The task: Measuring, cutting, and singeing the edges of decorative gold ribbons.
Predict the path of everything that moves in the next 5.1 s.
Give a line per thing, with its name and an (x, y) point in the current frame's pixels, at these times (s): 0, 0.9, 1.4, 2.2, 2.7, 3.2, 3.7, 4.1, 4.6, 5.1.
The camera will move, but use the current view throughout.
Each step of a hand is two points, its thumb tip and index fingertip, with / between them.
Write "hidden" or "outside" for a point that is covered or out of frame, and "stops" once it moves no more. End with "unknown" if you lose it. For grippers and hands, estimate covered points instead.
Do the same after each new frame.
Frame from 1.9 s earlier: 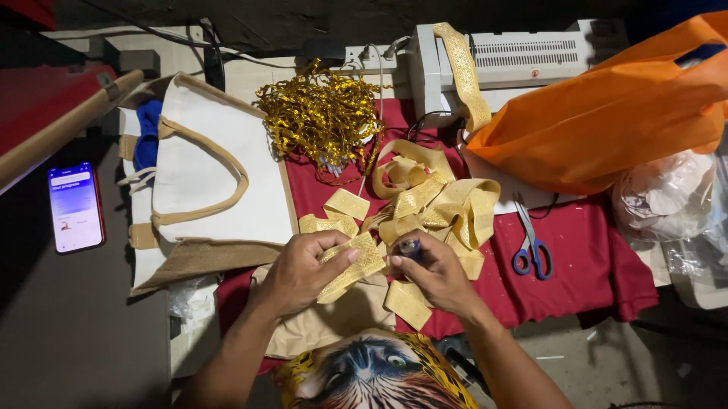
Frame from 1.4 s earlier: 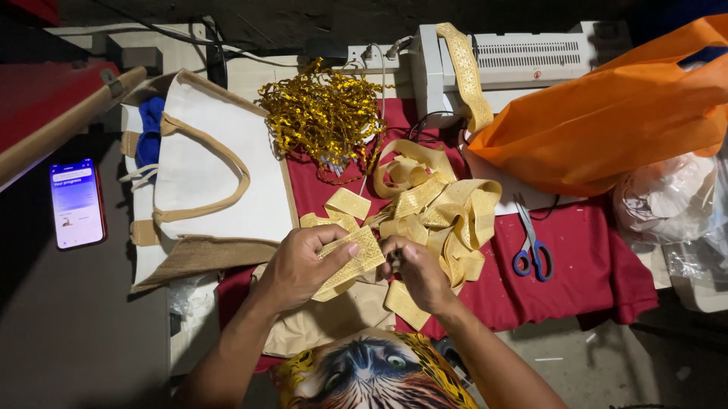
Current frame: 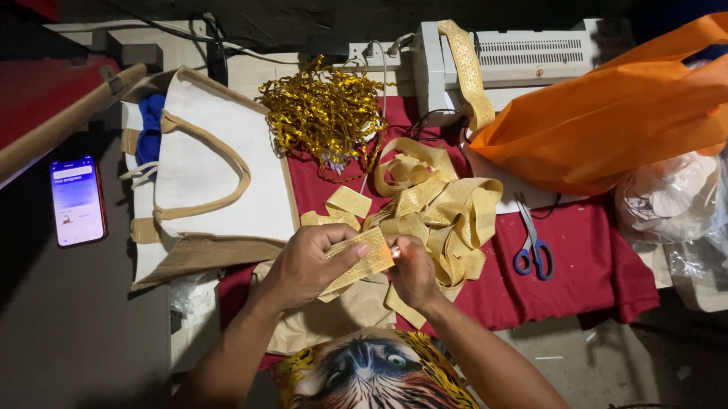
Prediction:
blue and white lighter: (396, 253) (396, 245) (395, 247) (396, 237) (408, 241) (420, 263) (559, 161) (379, 240) (312, 197) (312, 197)
gold ribbon strip: (362, 258) (364, 258) (364, 255) (363, 254) (385, 320) (371, 251) (423, 216) (237, 291) (317, 267) (452, 228)
left hand: (366, 247)/(367, 256) (368, 251)/(367, 259) (365, 249)/(366, 255) (365, 245)/(366, 254) (383, 316)/(376, 320) (368, 251)/(368, 253) (314, 308)/(319, 296) (191, 324)/(199, 294) (305, 314)/(310, 291) (304, 307)/(303, 289)
right hand: (406, 238)/(377, 251) (406, 229)/(379, 241) (404, 230)/(375, 244) (410, 219)/(384, 246) (390, 245)/(382, 243) (385, 267)/(388, 254) (538, 146)/(537, 167) (378, 249)/(376, 239) (340, 197)/(331, 177) (665, 147)/(629, 138)

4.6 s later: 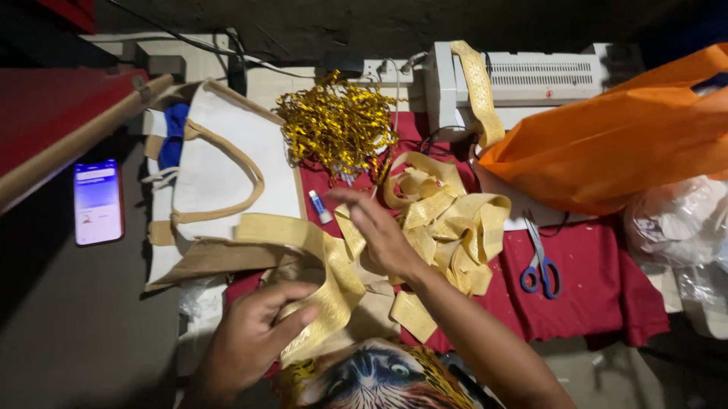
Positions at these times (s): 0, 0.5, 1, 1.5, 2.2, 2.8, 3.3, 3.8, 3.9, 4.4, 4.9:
gold ribbon strip: (324, 273) (456, 237) (450, 186) (356, 270) (336, 265) (338, 263) (347, 267) (339, 272) (343, 271) (345, 274) (351, 269)
tangled heap of gold ribbon: (449, 223) (449, 223) (449, 223) (449, 223) (447, 219) (447, 220) (436, 229) (442, 231) (442, 237) (444, 238) (442, 231)
left hand: (312, 318)/(317, 296) (311, 312)/(309, 294) (247, 249)/(244, 243) (365, 289)/(365, 266) (322, 277)/(320, 276) (325, 276)/(322, 275) (348, 284)/(338, 274) (342, 286)/(334, 279) (345, 282)/(339, 276) (348, 288)/(340, 281) (349, 292)/(345, 287)
right hand: (349, 206)/(340, 187) (659, 165)/(626, 156) (656, 202)/(619, 207) (378, 277)/(373, 271) (438, 295)/(434, 284) (565, 221)/(563, 218) (438, 173)/(450, 142) (545, 84)/(548, 67) (648, 81)/(646, 51) (718, 88)/(723, 56) (469, 252)/(490, 248)

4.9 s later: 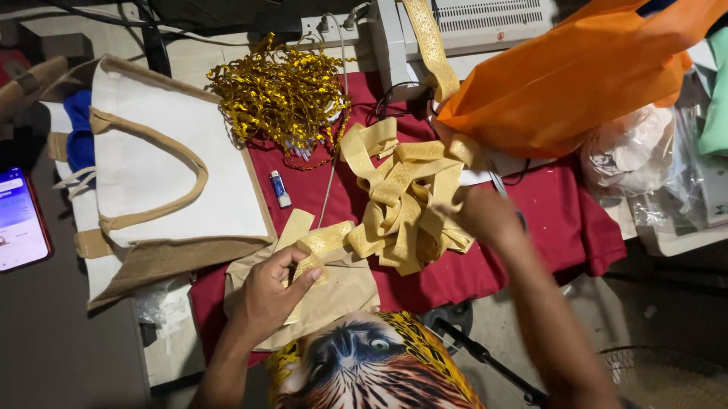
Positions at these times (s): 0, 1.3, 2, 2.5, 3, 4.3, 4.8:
gold ribbon strip: (318, 248) (315, 245) (305, 240) (316, 242) (320, 237) stops
tangled heap of gold ribbon: (409, 195) (428, 201) (420, 203) (433, 210) hidden (440, 168) (462, 169)
left hand: (319, 272)/(314, 267) (327, 275)/(319, 272) (326, 265)/(317, 261) stops
right hand: (440, 212)/(460, 205) (448, 182)/(450, 148) (502, 103)/(500, 95) (626, 18)/(649, 18) unknown

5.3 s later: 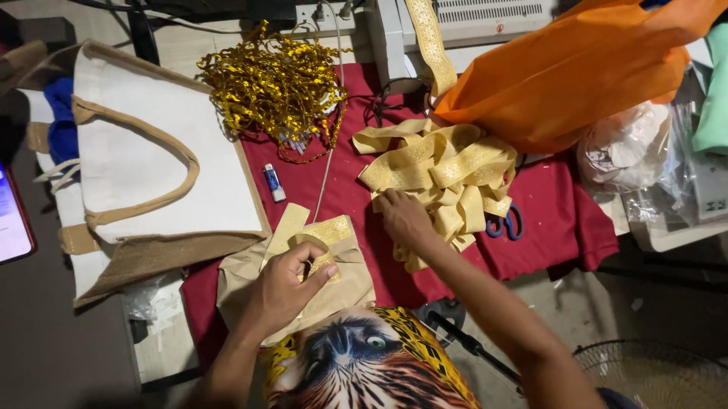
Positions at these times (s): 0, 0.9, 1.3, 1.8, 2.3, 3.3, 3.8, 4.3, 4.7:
gold ribbon strip: (318, 241) (330, 248) (335, 250) (325, 258) (327, 263) (320, 251) (314, 244) (290, 261) (324, 279)
tangled heap of gold ribbon: (446, 182) (464, 217) (456, 218) (473, 219) (483, 220) (463, 222) stops
left hand: (334, 267)/(325, 266) (342, 262)/(335, 260) (343, 262)/(341, 260) (337, 264)/(313, 263) (321, 246)/(318, 232) (323, 267)/(350, 258) (258, 246)/(261, 234) (179, 291)/(202, 275) (327, 304)/(332, 294)
right hand: (383, 219)/(384, 203) (560, 115)/(560, 149) (486, 173)/(491, 163) (477, 208)/(470, 188) (417, 247)/(408, 222) (382, 265)/(369, 259) (434, 247)/(416, 223) (578, 256)/(557, 232) (420, 314)/(400, 295)

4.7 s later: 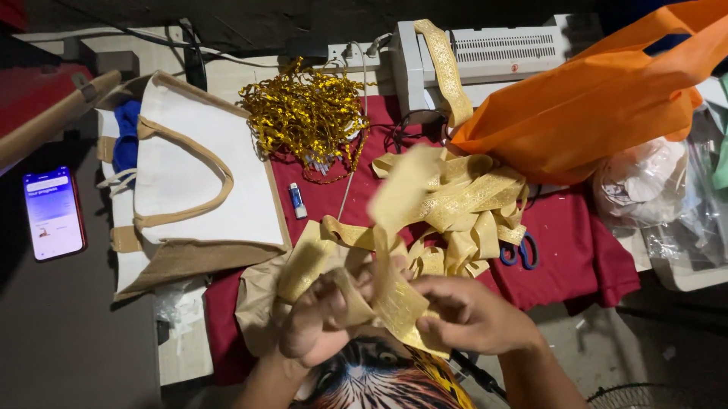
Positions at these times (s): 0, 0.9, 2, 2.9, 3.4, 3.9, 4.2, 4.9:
gold ribbon strip: (336, 278) (353, 278) (357, 268) (366, 262) (367, 262) (372, 267) (312, 247) (246, 249)
left hand: (336, 300)/(341, 293) (385, 331)/(387, 327) (352, 279)/(368, 264) (360, 270)/(367, 266) (359, 270)/(366, 270) (370, 270)/(358, 273) (238, 211)/(235, 219) (131, 244)/(130, 234)
right hand: (423, 317)/(405, 299) (396, 244)/(381, 239) (377, 271)/(400, 240) (387, 266)/(389, 260) (387, 265)/(388, 261) (385, 276)/(384, 263) (400, 312)/(388, 296) (394, 263)/(395, 238)

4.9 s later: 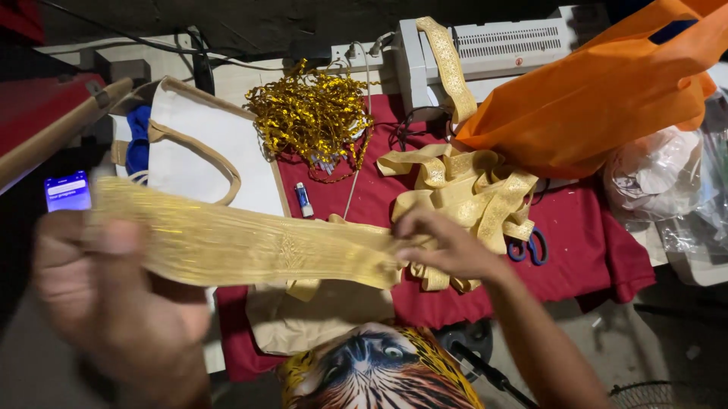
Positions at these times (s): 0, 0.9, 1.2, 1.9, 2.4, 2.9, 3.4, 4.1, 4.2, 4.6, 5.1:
gold ribbon strip: (250, 244) (279, 224) (373, 203) (351, 212) (299, 256) (280, 245) (297, 246) (309, 245) (321, 247) (435, 298) (395, 296)
left hand: (140, 236)/(140, 228) outside/(17, 174) (117, 191)/(131, 192) (126, 215)/(130, 217) (255, 256)/(237, 269) (180, 226)/(190, 225) (131, 235)/(135, 238) (128, 246)/(136, 245) (144, 243)/(153, 248) (392, 279)/(400, 245) (374, 289)/(366, 300)
right hand: (396, 259)/(397, 234) (571, 282)/(551, 262) (683, 242)/(661, 224) (692, 179)/(672, 158) (356, 278)/(336, 183) (386, 284)/(362, 282) (445, 274)/(441, 265) (466, 257)/(468, 257) (470, 256)/(471, 256) (432, 307)/(427, 296) (422, 300)/(415, 296)

